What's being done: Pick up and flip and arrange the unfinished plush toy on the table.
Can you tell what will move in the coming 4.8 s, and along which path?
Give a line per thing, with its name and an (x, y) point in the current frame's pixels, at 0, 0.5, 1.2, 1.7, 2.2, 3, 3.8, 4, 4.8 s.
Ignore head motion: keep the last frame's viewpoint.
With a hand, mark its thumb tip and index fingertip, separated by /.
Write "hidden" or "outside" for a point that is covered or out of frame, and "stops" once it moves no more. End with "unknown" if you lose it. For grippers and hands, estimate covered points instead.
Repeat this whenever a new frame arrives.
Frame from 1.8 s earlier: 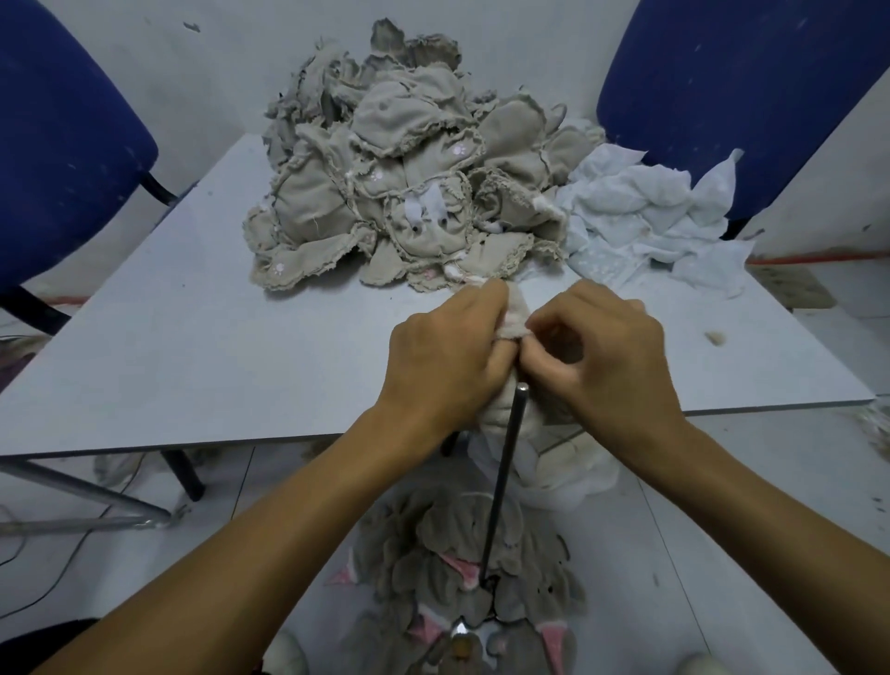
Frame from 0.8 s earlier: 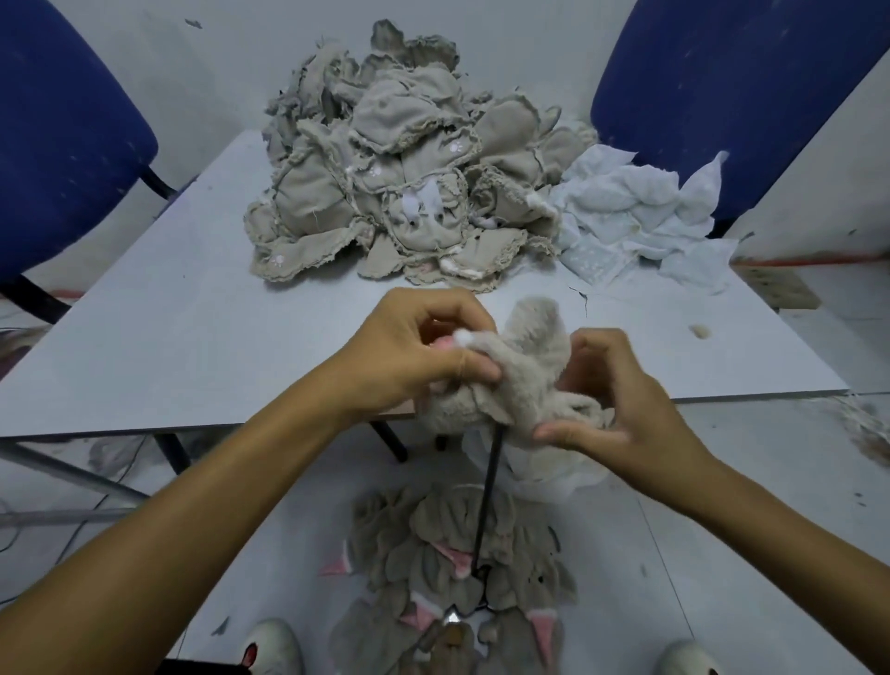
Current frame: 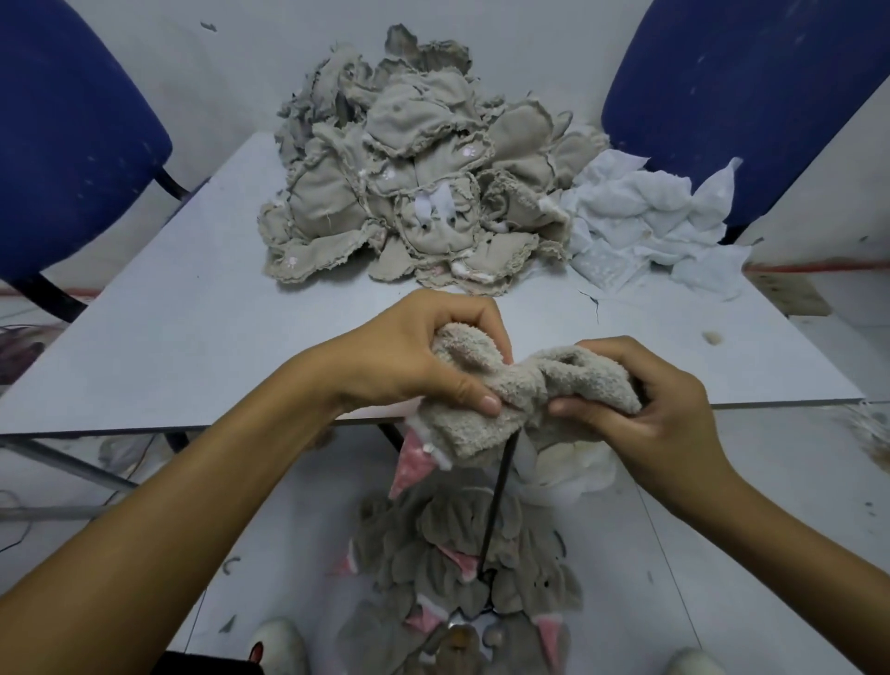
grey plush elephant skin with pink hat: (508, 392) (519, 409) (505, 427) (498, 423) (508, 420) (505, 419) (499, 410) (499, 407) (499, 423)
left hand: (499, 416)/(502, 367) (508, 443)/(525, 393) (514, 412)/(528, 404) (514, 416)/(546, 347) (506, 444)/(527, 374) (476, 443)/(499, 406) (435, 434)/(450, 405) (510, 407)/(531, 372) (504, 422)/(497, 404)
right hand: (543, 409)/(564, 360) (529, 432)/(537, 401) (525, 420)/(538, 431) (557, 399)/(545, 390) (522, 405)/(526, 377) (492, 432)/(501, 366) (520, 415)/(538, 293) (515, 409)/(534, 286) (528, 415)/(536, 403)

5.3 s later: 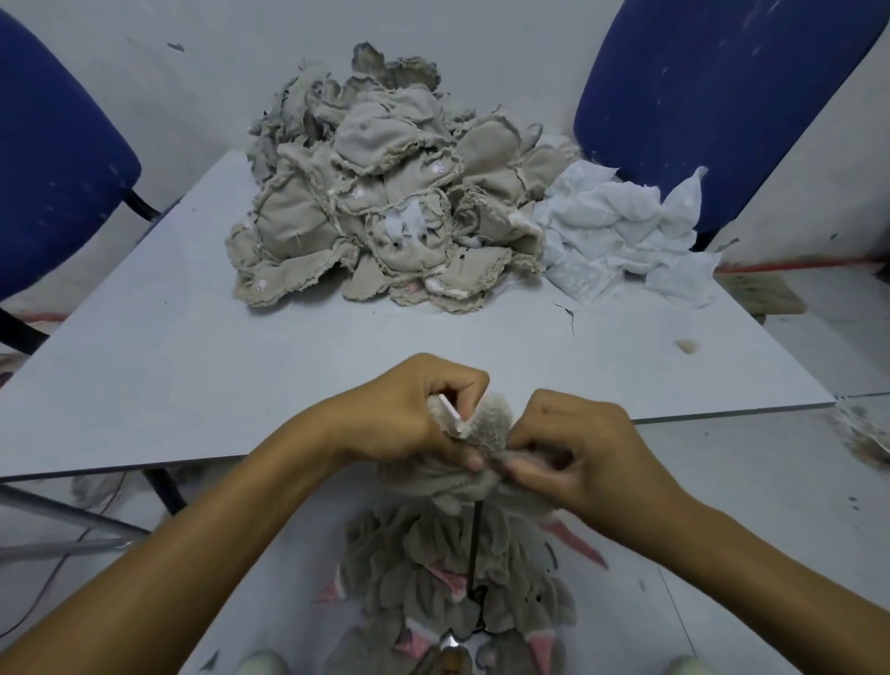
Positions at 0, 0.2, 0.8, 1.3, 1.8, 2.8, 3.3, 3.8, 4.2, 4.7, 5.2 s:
grey plush elephant skin with pink hat: (470, 457) (469, 449) (450, 371) (451, 377) (450, 385) (431, 387) (428, 387) (435, 389) (438, 388) (454, 372) (457, 385)
small white filler pouch: (577, 278) (577, 278) (572, 309) (573, 301) (517, 293) (450, 360) (463, 355) (476, 350) (471, 363) (457, 365) (453, 382)
left hand: (486, 466)/(457, 421) (476, 457)/(476, 422) (455, 339)/(469, 339) (450, 370)/(477, 344) (449, 362)/(451, 347) (441, 331)/(448, 297) (459, 323)/(459, 308) (462, 320)/(462, 314) (472, 325)/(464, 308) (440, 337)/(462, 265) (454, 357)/(487, 302)
right hand: (506, 459)/(513, 454) (509, 430)/(504, 413) (573, 322)/(559, 290) (579, 303)/(586, 290) (493, 299)/(506, 267) (462, 370)/(446, 352) (457, 356)/(451, 345) (472, 348)/(472, 323) (502, 336)/(484, 320) (479, 350)/(459, 300) (485, 346)/(468, 316)

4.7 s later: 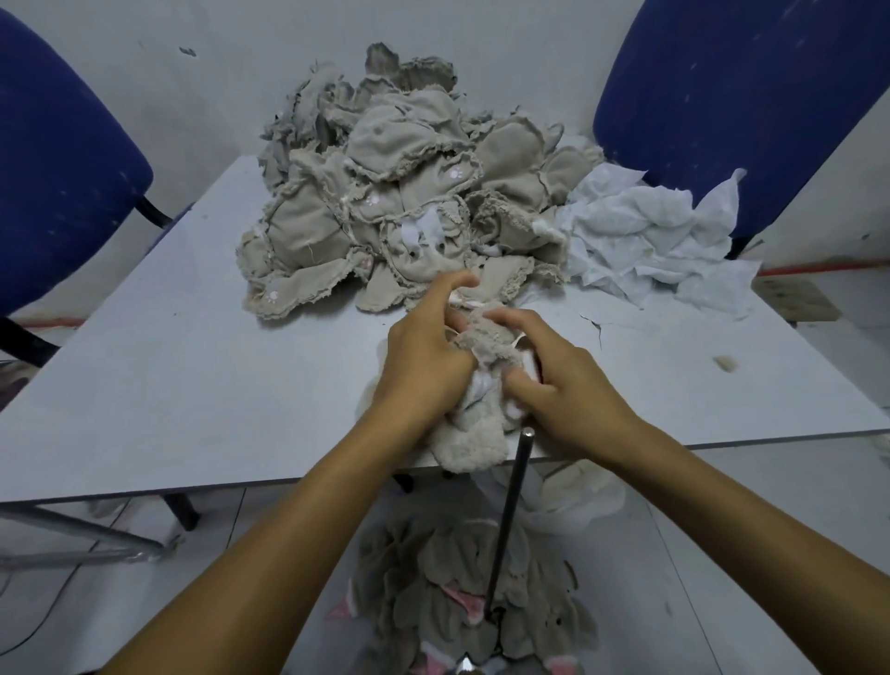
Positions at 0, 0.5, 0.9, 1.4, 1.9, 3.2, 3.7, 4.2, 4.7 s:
grey plush elephant skin with pink hat: (476, 392) (480, 408) (488, 409) (482, 407) (467, 402) (468, 387) (465, 381) (472, 384) (476, 381)
small white filler pouch: (480, 385) (476, 405) (479, 384) (483, 400) hidden (452, 382) (451, 377) (447, 361) (453, 340)
left hand: (460, 354)/(485, 278) (475, 376)/(512, 318) (484, 359)/(500, 326) (478, 353)/(499, 310) (459, 344)/(485, 316) (464, 392)/(463, 371) (449, 383)/(453, 366) (465, 363)/(449, 337) (466, 349)/(471, 317)
right hand: (503, 369)/(481, 316) (510, 366)/(493, 335) (523, 360)/(501, 345) (513, 368)/(506, 360) (475, 370)/(478, 341) (494, 349)/(486, 322) (483, 350)/(475, 321) (482, 358)/(481, 322) (485, 356)/(484, 312)

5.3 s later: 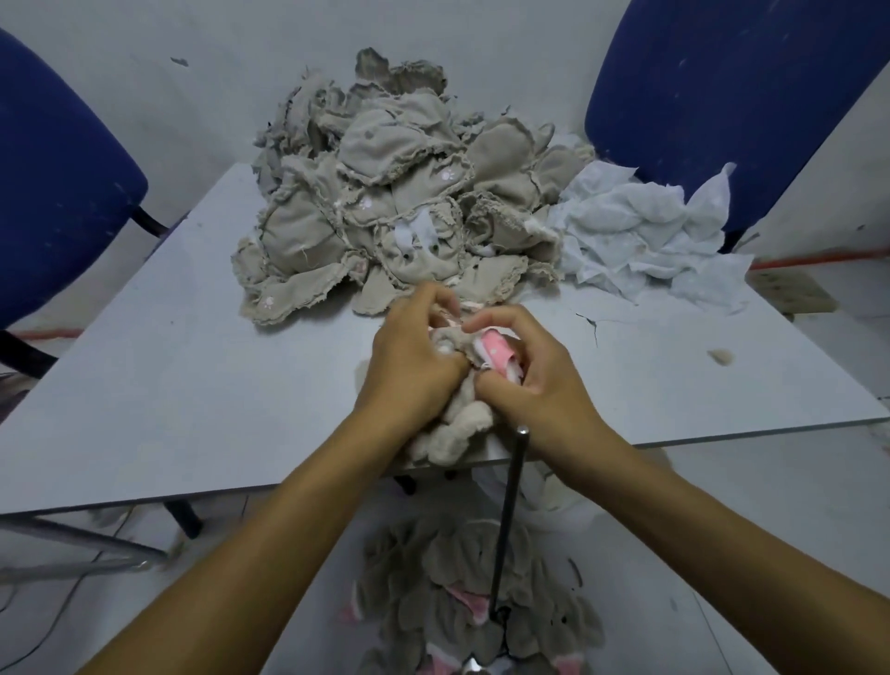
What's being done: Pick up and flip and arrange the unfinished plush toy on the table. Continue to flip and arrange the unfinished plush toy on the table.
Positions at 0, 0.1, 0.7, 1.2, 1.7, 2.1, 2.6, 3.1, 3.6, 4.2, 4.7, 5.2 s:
grey plush elephant skin with pink hat: (466, 390) (459, 394) (496, 379) (520, 313) (515, 306) (510, 279) (455, 570) stops
inside-out grey plush elephant skin: (510, 227) (510, 227) (510, 227) (510, 227) (510, 227) (510, 227) (510, 227) (510, 227) (506, 273) (497, 259) (520, 277) (479, 333)
left hand: (468, 356)/(467, 315) (471, 364)/(487, 306) (482, 369)/(514, 286) (492, 305)/(485, 275) (467, 235)/(458, 209) (419, 185)/(421, 184) (466, 336)/(479, 318) (468, 357)/(478, 286) (472, 293)/(460, 291) (478, 238)/(494, 244) (492, 274)/(478, 258) (465, 268)/(459, 247)
right hand: (479, 381)/(463, 330) (485, 368)/(477, 313) (500, 341)/(496, 276) (561, 279)/(561, 228) (589, 247)/(580, 205) (615, 186)/(596, 151) (500, 317)/(488, 261) (513, 302)/(497, 272) (513, 303)/(526, 256) (506, 271)/(528, 217) (528, 294)/(553, 210) (493, 346)/(486, 316)

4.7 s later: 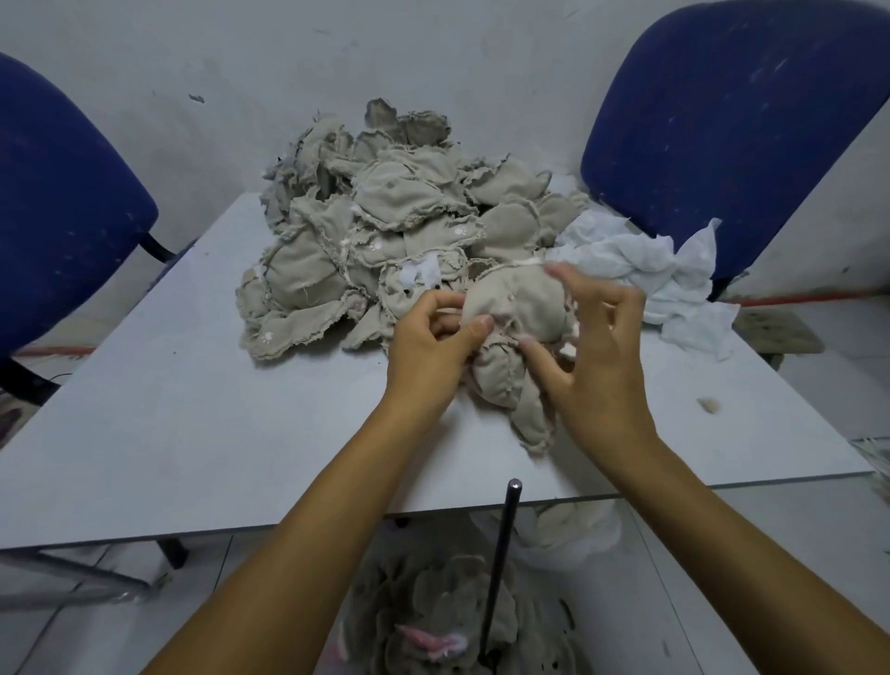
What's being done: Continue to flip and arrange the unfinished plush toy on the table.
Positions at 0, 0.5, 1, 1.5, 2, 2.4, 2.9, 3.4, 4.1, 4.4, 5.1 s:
inside-out grey plush elephant skin: (515, 341) (475, 393) (487, 425) (515, 440) (509, 429) (508, 516) (504, 475) (492, 515) (517, 472) (514, 503) (507, 473)
left hand: (489, 321)/(476, 305) (463, 316)/(458, 297) (501, 392)/(505, 363) (518, 413)/(493, 416) (498, 401)/(481, 395) (500, 526)/(483, 502) (484, 441)/(478, 427) (517, 491)/(484, 490) (504, 439)/(474, 449) (496, 484)/(486, 480) (479, 462)/(486, 450)
right hand: (523, 343)/(547, 266) (488, 391)/(482, 363) (513, 381)/(500, 382) (503, 409)/(505, 399) (524, 400)/(530, 395) (510, 534)/(525, 512) (516, 418)/(548, 427) (514, 511)/(531, 511) (538, 450)/(549, 454) (515, 505)/(523, 498) (520, 473)/(550, 461)

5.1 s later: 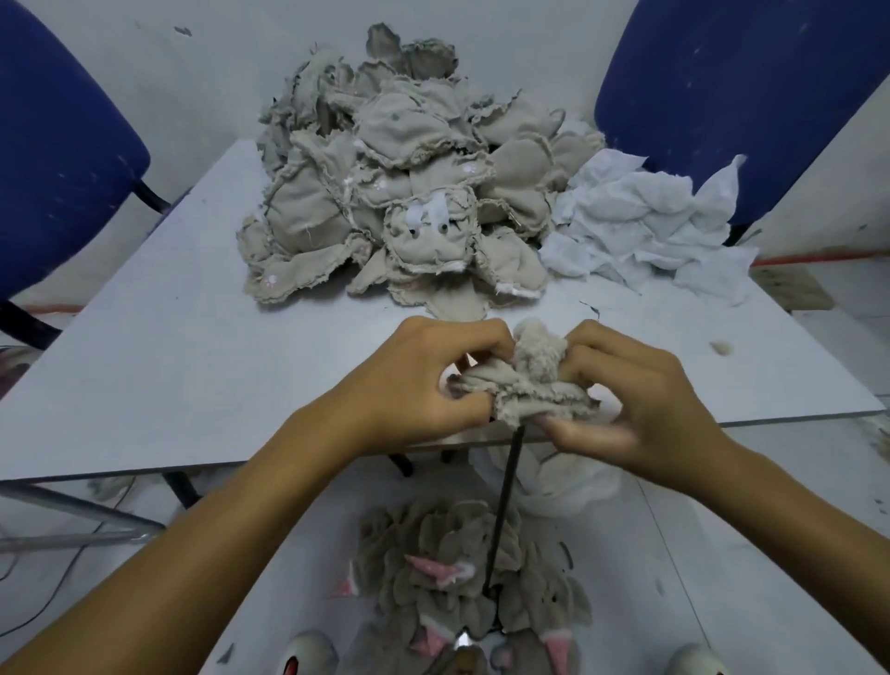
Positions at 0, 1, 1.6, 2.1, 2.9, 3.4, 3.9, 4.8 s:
inside-out grey plush elephant skin: (528, 379) (534, 350) (533, 423) (524, 456) (525, 389) (515, 361) (487, 353) (522, 344)
left hand: (492, 391)/(499, 377) (535, 367)/(522, 364) (482, 436)/(479, 444) (486, 488)/(491, 483) (491, 424)/(489, 453) (497, 350)/(515, 343) (472, 312)/(466, 329) (562, 378)/(520, 360)
right hand: (531, 404)/(562, 393) (548, 338)/(568, 355) (550, 454)/(552, 455) (522, 489)/(532, 484) (541, 445)/(545, 435) (518, 328)/(535, 353) (504, 366)/(473, 346) (534, 337)/(543, 349)

